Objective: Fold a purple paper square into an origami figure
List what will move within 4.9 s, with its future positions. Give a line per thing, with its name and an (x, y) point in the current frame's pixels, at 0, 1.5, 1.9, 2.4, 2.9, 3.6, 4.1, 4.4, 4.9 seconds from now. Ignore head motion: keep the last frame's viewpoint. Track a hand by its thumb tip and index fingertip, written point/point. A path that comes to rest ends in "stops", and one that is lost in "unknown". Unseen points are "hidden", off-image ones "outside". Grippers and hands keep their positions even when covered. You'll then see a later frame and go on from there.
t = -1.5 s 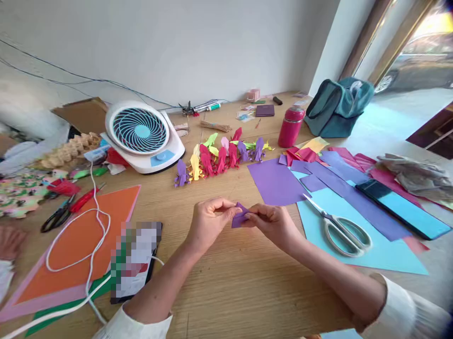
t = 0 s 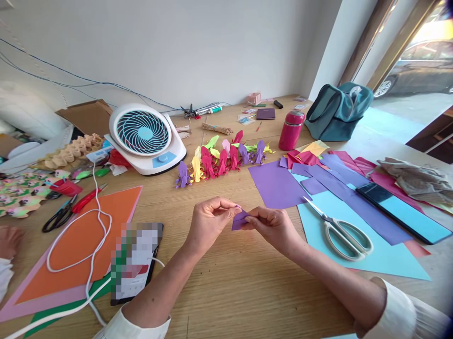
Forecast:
folded purple origami paper: (239, 220) (240, 217) (244, 215) (242, 221) (239, 235) (241, 237) (239, 237) stops
left hand: (242, 209)/(239, 211) (241, 206)/(243, 202) (244, 214)/(236, 223) (238, 209)/(234, 219) (241, 218)/(240, 224) (249, 261)/(246, 232) (252, 271)/(245, 230) (256, 276)/(245, 230) (249, 269)/(237, 224)
right hand: (246, 219)/(244, 223) (246, 216)/(244, 222) (246, 213)/(246, 221) (243, 219)/(252, 228) (252, 215)/(263, 227) (254, 257)/(241, 226) (251, 257)/(242, 222) (250, 258)/(240, 224) (248, 258)/(238, 224)

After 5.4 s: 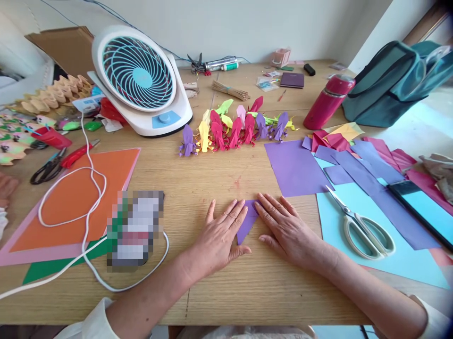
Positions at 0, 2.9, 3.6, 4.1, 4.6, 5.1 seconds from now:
folded purple origami paper: (247, 218) (250, 218) (249, 214) (250, 221) (251, 228) (251, 230)
left hand: (254, 253)/(249, 209) (235, 227)/(246, 224) (237, 202)/(239, 197) (239, 210)/(244, 210) (239, 217)/(242, 208) (240, 223)/(245, 222)

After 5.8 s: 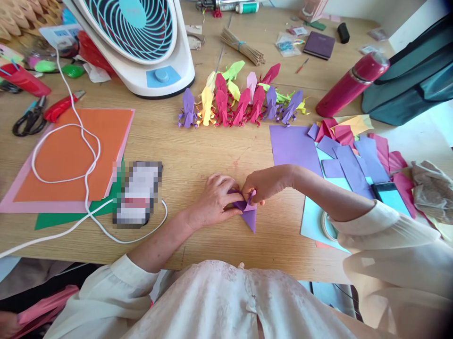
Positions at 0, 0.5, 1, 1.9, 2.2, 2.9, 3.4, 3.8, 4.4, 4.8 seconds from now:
folded purple origami paper: (248, 209) (250, 207) (254, 216) (256, 214) (258, 213) (257, 204) (255, 199) (256, 199) (255, 195) (257, 191)
left hand: (242, 212)/(244, 200) (244, 208)/(244, 199) (241, 209)/(244, 209) (253, 215)/(250, 213) (256, 210)/(250, 210) (252, 202)/(250, 197) (251, 201)/(251, 198) (250, 201)/(251, 198) (247, 197)/(246, 193) (245, 190)/(247, 187)
right hand: (254, 205)/(253, 210) (260, 197)/(255, 200) (268, 209)/(262, 209) (267, 206)/(267, 205) (264, 200)/(264, 201) (267, 192)/(271, 190) (262, 194)/(258, 189) (264, 189)/(263, 195) (270, 181)/(270, 190) (276, 178)/(274, 187)

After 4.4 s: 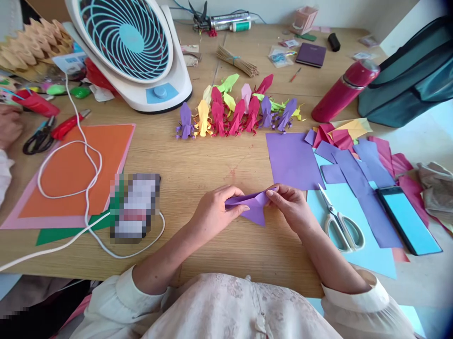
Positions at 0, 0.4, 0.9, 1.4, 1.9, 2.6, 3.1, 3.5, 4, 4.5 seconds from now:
folded purple origami paper: (252, 204) (254, 201) (257, 208) (257, 209) (253, 210) (254, 221) stops
left hand: (245, 207)/(244, 203) (242, 200)/(243, 197) (234, 198)/(236, 201) (232, 201)/(236, 202) (235, 202)/(235, 202) (234, 201)/(234, 205) stops
right hand: (267, 191)/(267, 199) (273, 187)/(272, 195) (270, 197)/(268, 192) (272, 200)/(261, 193) (254, 205)/(263, 210) (256, 213)/(264, 221) (254, 211)/(263, 219) (255, 210)/(264, 218) stops

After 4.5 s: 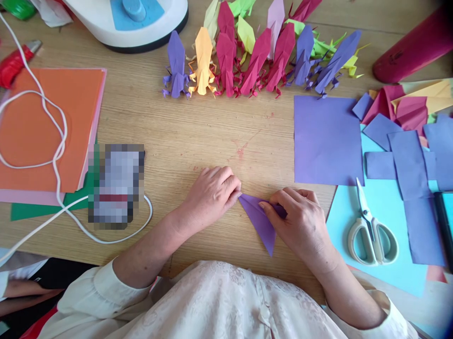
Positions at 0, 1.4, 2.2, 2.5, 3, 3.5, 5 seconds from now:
left hand: (238, 189)/(234, 192) (232, 209)/(245, 196) (231, 210)/(242, 194) (231, 209)/(242, 194) (229, 209)/(240, 193) (229, 208)/(240, 193) (239, 220)/(248, 199)

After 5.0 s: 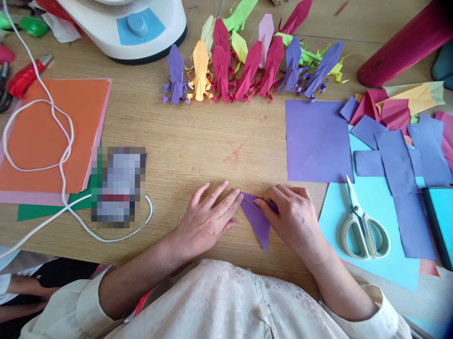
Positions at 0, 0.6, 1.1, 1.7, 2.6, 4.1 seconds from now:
left hand: (236, 218)/(244, 198) (236, 220)/(246, 198) (237, 221)/(246, 199) (239, 225)/(248, 201) (243, 230)/(249, 203) (251, 240)/(257, 209)
right hand: (260, 198)/(268, 208) (264, 197)/(269, 208) (264, 198)/(272, 207) (263, 199)/(272, 207) (265, 197)/(272, 206) (269, 198)/(274, 206)

